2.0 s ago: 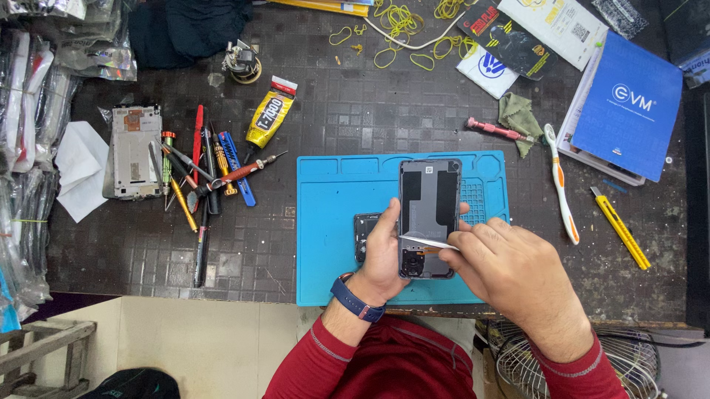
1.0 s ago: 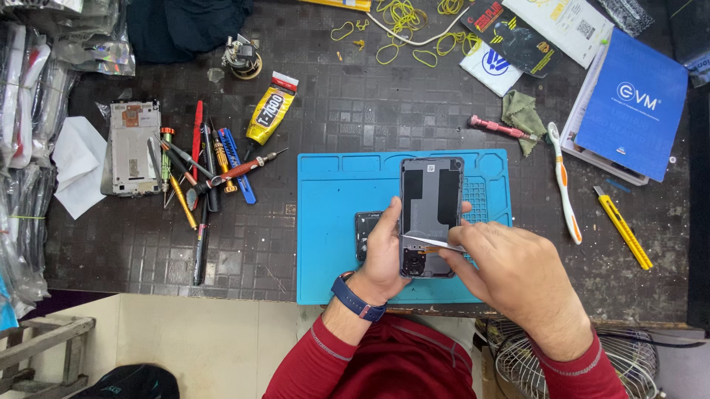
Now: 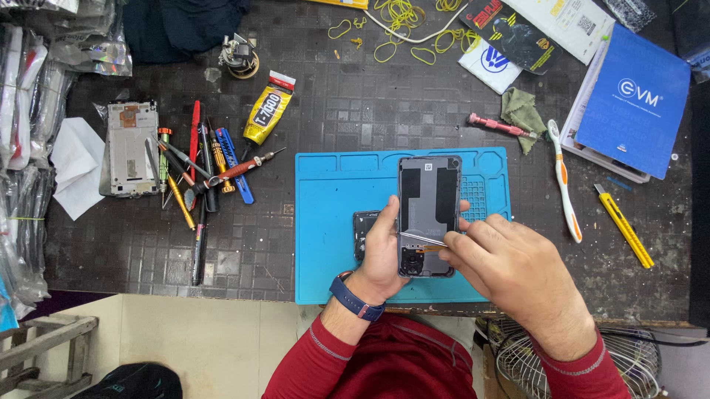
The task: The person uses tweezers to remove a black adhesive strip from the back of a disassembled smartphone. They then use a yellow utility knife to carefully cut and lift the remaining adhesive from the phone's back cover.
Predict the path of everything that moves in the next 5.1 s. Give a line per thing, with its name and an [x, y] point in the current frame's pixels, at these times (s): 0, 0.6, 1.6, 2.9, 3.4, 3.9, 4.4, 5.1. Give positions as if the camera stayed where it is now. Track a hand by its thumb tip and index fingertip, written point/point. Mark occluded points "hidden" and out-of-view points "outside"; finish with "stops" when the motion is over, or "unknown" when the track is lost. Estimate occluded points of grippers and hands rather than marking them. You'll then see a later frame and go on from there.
right hand: [445, 259]/[453, 240] [443, 258]/[454, 242] [445, 244]/[462, 234] [446, 252]/[461, 237] [448, 253]/[455, 238] [446, 250]/[465, 240] [446, 247]/[459, 235] [446, 253]/[460, 241]

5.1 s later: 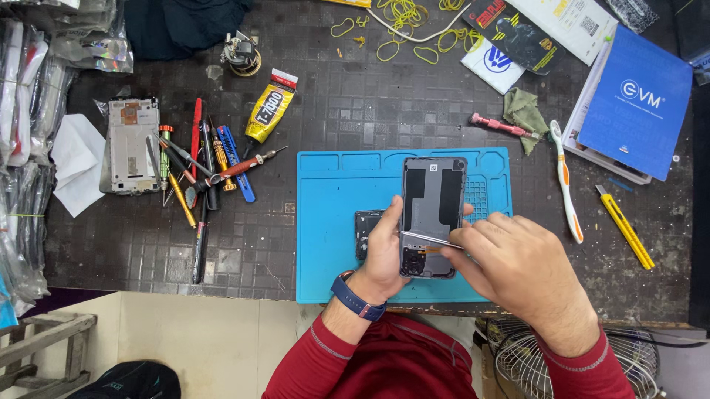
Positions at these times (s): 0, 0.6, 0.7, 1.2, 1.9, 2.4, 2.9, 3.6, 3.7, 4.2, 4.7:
gray smartphone back cover: [433, 217] [438, 226] [446, 227] [457, 220] [460, 227] stops
metal tweezers: [445, 243] [491, 244] [499, 246] [513, 264] [488, 271] [511, 290] [455, 288] [418, 262] [417, 261] [423, 264] [414, 259]
yellow utility knife: [626, 228] [626, 228] [626, 228] [626, 228] [626, 228] [626, 228] [626, 228] [626, 228] [626, 228] [616, 224] [677, 240]
left hand: [394, 192]/[454, 191] [405, 197]/[464, 204] [414, 199]/[471, 212] [461, 218]/[443, 180] [447, 270]/[451, 263] [394, 260]/[393, 264] [466, 294]/[475, 271] [426, 263]/[440, 279] [423, 263]/[443, 270] [425, 265]/[449, 271] [415, 263]/[439, 268]
right hand: [446, 254]/[461, 242] [485, 245]/[502, 242] [493, 249]/[509, 246] [502, 261]/[516, 259] [487, 277]/[493, 260] [512, 286]/[525, 281] [457, 308]/[445, 291] [638, 236]/[646, 226] [631, 237]/[636, 229] [604, 232]/[614, 228] [662, 247]/[672, 234]

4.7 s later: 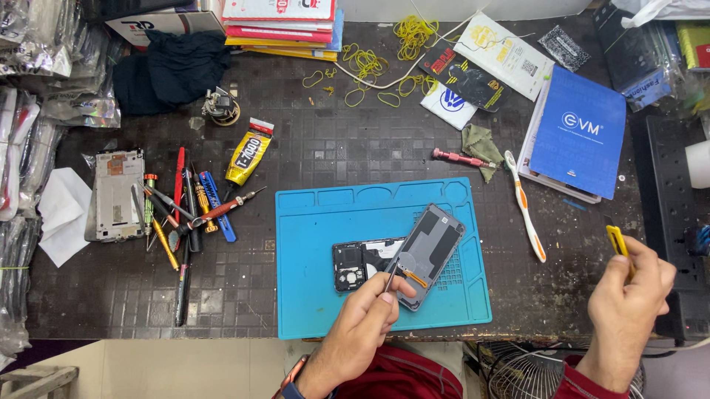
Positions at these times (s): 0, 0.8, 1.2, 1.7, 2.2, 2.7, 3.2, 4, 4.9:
metal tweezers: [387, 289] [399, 295] [398, 295] [415, 324] [402, 301] [399, 305] [410, 317] [415, 318] [416, 323]
yellow utility knife: [621, 253] [447, 279] [437, 279] [459, 242] [512, 269] [453, 291] [476, 263] [584, 235] [584, 235]
left hand: [387, 293]/[411, 296] [400, 291]/[416, 319] [401, 293]/[402, 326] [417, 322]/[412, 359] [395, 297]/[390, 335] [406, 304]/[417, 322] [416, 320]/[417, 329] [428, 324]/[429, 317] [424, 332]/[422, 316]
right hand: [616, 260]/[623, 248] [453, 288]/[451, 270] [434, 287]/[421, 274] [464, 247]/[445, 231] [495, 266]/[492, 260] [449, 298]/[434, 290] [476, 261]/[457, 249] [476, 291]/[476, 266] [527, 255]/[528, 258]

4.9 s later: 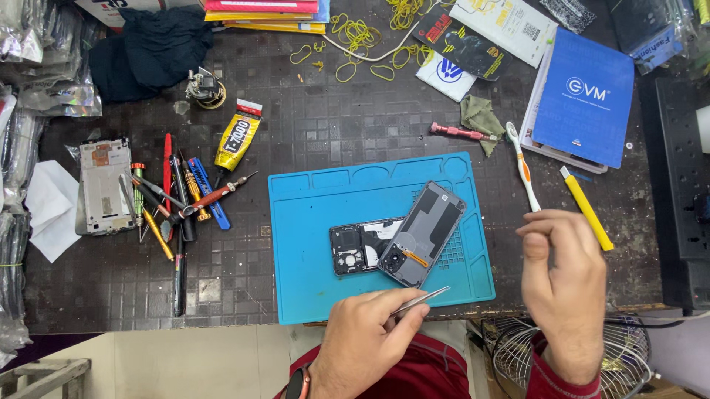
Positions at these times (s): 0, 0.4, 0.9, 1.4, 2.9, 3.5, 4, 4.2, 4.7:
gray smartphone back cover: [423, 235] [423, 235] [423, 235] [421, 233] [396, 218] [406, 214] [394, 213] stops
metal tweezers: [414, 304] [428, 309] [512, 276] [504, 266] [491, 260] [484, 248] [533, 212] [529, 230] [504, 273]
left hand: [422, 312]/[420, 296] [432, 319]/[433, 304] [421, 262]/[417, 250] [422, 205]/[407, 200] [377, 171]/[417, 186] [393, 176]/[436, 179] [364, 171]/[421, 173] [353, 164]/[418, 170] [350, 170]/[414, 168]
right hand: [526, 230]/[527, 232] [439, 306]/[439, 299] [544, 238]/[527, 250] [529, 230]/[517, 238] [517, 227]/[507, 233] [518, 225]/[513, 225] [517, 230]/[523, 221] [498, 234]/[513, 220] [467, 255]/[487, 257]

